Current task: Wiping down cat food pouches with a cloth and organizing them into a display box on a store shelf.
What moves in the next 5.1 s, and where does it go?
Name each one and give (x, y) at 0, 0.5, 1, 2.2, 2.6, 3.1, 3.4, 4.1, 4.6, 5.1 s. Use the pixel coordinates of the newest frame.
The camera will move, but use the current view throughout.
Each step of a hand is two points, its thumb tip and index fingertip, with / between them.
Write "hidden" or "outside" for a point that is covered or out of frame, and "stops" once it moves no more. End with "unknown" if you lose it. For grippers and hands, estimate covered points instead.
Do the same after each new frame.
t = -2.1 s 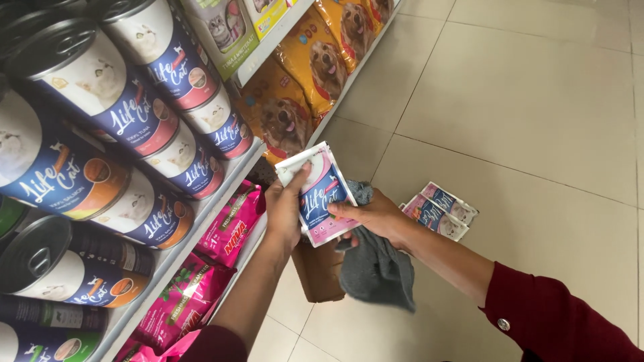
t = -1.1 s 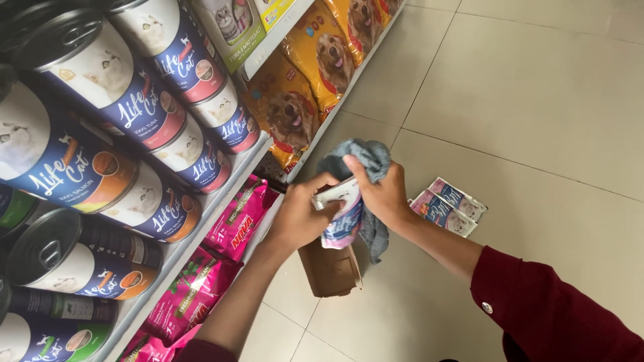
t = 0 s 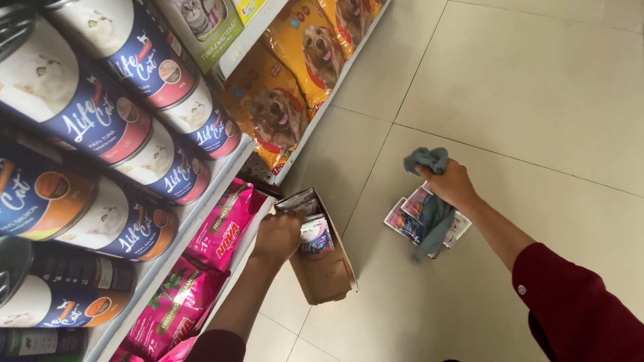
grey-blue cloth: (433, 201) (421, 226) (411, 230) (325, 236) (329, 215) (389, 278) (392, 185) (436, 183) (364, 217) (390, 217)
pink and blue cat food pouches: (314, 234) (324, 197) (310, 165) (263, 233) stops
pink and blue cat food pouches: (431, 211) (431, 211) (412, 200) (333, 268) (344, 261) (347, 242) (367, 256) (341, 262) (354, 261) (351, 263)
left hand: (291, 228)/(296, 223) (302, 225)/(302, 215) (303, 231)/(295, 218) (328, 265)/(345, 254) (344, 285)/(355, 247) (341, 259)/(340, 235) (356, 271)/(365, 241) (332, 280)/(344, 247) (356, 267)/(369, 265) (351, 263)/(367, 253)
right hand: (419, 169)/(430, 175) (392, 214)/(410, 186) (386, 222)/(409, 187) (331, 254)/(327, 222) (327, 221)/(335, 191) (390, 188)/(370, 195) (421, 163)/(398, 175) (489, 144)/(458, 146) (367, 200)/(361, 198) (413, 166)/(408, 183)

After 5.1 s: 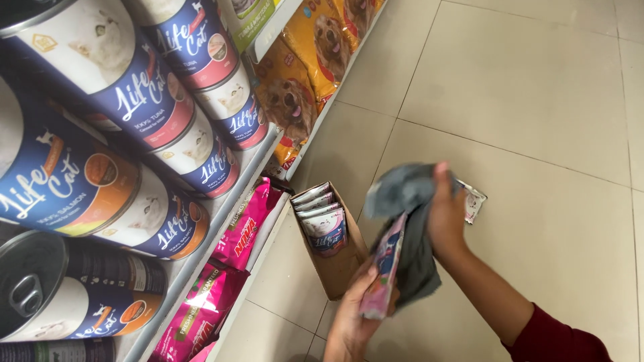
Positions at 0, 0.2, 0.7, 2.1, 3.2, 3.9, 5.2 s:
grey-blue cloth: (411, 221) (402, 204) (387, 210) (369, 257) (426, 264) (440, 233) (438, 198)
pink and blue cat food pouches: (384, 267) (377, 251) (375, 246) (338, 244) stops
pink and blue cat food pouches: (447, 227) (447, 227) (447, 227) (447, 227) (422, 215) (429, 235) (488, 263)
left hand: (372, 268)/(386, 257) (361, 253)/(366, 240) (361, 252)/(354, 244) (318, 252)/(312, 242) (300, 234)/(297, 227) (354, 242)/(346, 219) (426, 277)/(414, 241)
right hand: (438, 171)/(427, 188) (439, 179)/(407, 184) (366, 228)/(369, 226) (367, 234)/(351, 221) (425, 237)/(457, 231) (437, 227)/(437, 223) (444, 193)/(441, 200)

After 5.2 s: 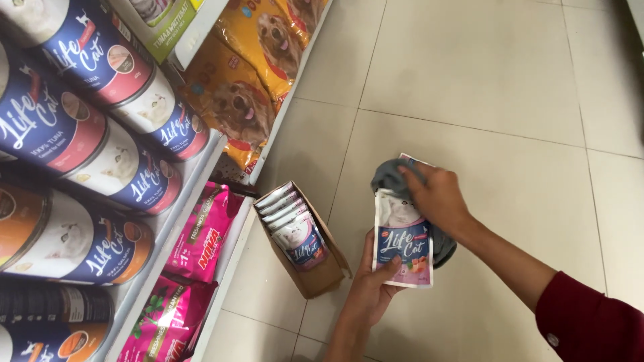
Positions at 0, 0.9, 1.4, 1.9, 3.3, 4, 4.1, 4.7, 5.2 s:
grey-blue cloth: (401, 181) (373, 181) (385, 191) (385, 187) (376, 242) (319, 213) (328, 194) (344, 164) (359, 183)
pink and blue cat food pouches: (404, 239) (366, 235) (372, 234) (370, 236) (323, 228) (339, 230) (340, 234) (304, 143) (335, 175)
left hand: (397, 261)/(385, 227) (364, 256)/(353, 225) (363, 246)/(354, 226) (369, 251)/(365, 232) (325, 243)/(314, 231) (328, 242)/(330, 232) (327, 236)/(338, 224) (292, 147)/(293, 143) (328, 170)/(337, 163)
right hand: (405, 175)/(405, 183) (371, 185)/(367, 169) (373, 212)/(373, 207) (388, 194)/(378, 193) (364, 224)/(360, 233) (330, 229)/(316, 188) (337, 202)/(328, 168) (334, 147)/(334, 113) (334, 140)/(335, 104)

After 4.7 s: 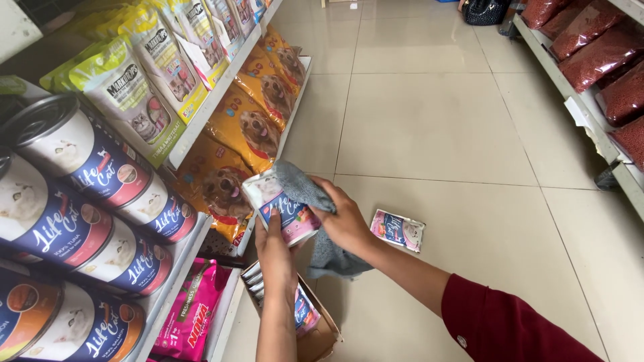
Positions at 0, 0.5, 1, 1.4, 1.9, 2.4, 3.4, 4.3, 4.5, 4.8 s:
grey-blue cloth: (320, 221) (334, 237) (346, 251) (357, 253) (292, 226) (301, 249) (336, 263) (379, 285) (390, 278) (409, 265)
pink and blue cat food pouches: (283, 207) (310, 233) (316, 218) (326, 215) (308, 206) (279, 278) (297, 297) (298, 306) (302, 309) (303, 309)
pink and blue cat food pouches: (397, 230) (397, 230) (397, 230) (397, 230) (397, 230) (397, 230) (397, 230) (397, 230) (397, 230) (389, 220)
left hand: (273, 211)/(275, 206) (305, 229)/(314, 221) (320, 226)/(321, 216) (338, 226)/(332, 214) (269, 224)/(288, 222) (281, 278)/(265, 261) (292, 300)/(291, 282) (280, 286)/(275, 276) (296, 295)/(282, 278) (292, 305)/(289, 289)
right hand: (309, 207)/(307, 178) (308, 202)/(306, 172) (327, 193)/(325, 173) (339, 180)/(334, 172) (308, 258)/(290, 225) (309, 249)/(302, 235) (320, 238)/(319, 232) (355, 253)/(362, 245) (372, 246)/(386, 232) (405, 227)/(438, 227)

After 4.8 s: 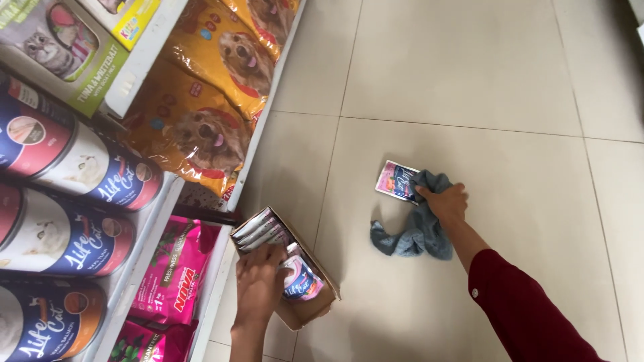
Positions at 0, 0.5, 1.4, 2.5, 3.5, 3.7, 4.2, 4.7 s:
grey-blue cloth: (418, 229) (414, 226) (391, 225) (278, 290) (328, 232) (288, 256) (317, 239) (318, 261)
pink and blue cat food pouches: (299, 278) (303, 270) (300, 265) hidden (272, 292) stops
pink and blue cat food pouches: (401, 183) (392, 181) (359, 183) (295, 249) (301, 274) (304, 290) (323, 273) (319, 263)
left hand: (286, 273)/(283, 257) (291, 264)/(284, 252) (296, 259)/(285, 240) (267, 296)/(291, 254) (305, 289)/(316, 264) (322, 293)/(323, 265) (325, 287)/(325, 258) (321, 296)/(318, 265)
right hand: (417, 188)/(454, 189) (417, 192)/(441, 190) (385, 192)/(390, 174) (260, 295)/(240, 255) (320, 195)/(317, 183) (274, 281)/(257, 252) (305, 221)/(302, 203) (301, 284)/(282, 278)

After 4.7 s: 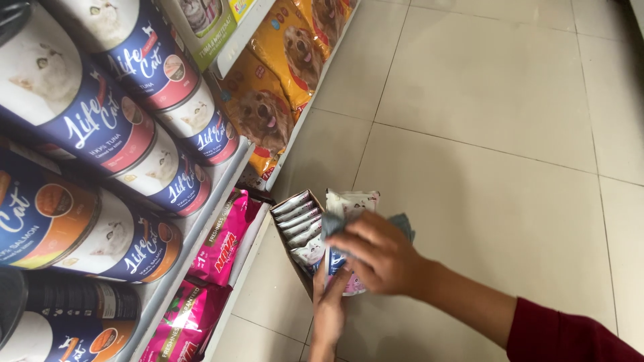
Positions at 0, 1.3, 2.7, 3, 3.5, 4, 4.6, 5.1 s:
grey-blue cloth: (362, 229) (397, 306) (379, 262) (369, 296) (365, 289) (402, 302) hidden hidden
cardboard display box: (307, 246) (307, 246) (307, 246) (311, 250) (311, 248) (342, 237) hidden hidden
pink and blue cat food pouches: (351, 239) (337, 276) (321, 270) (319, 267) (320, 265) (352, 260) hidden hidden
left hand: (345, 272)/(344, 246) (304, 254)/(315, 226) (310, 273)/(270, 244) (312, 291)/(287, 254) (307, 295)/(293, 260) (321, 303)/(303, 246) unknown
right hand: (344, 247)/(330, 240) (354, 301)/(347, 281) (352, 239)/(356, 220) (337, 269)/(347, 253) (355, 261)/(347, 253) (396, 255)/(388, 242) unknown

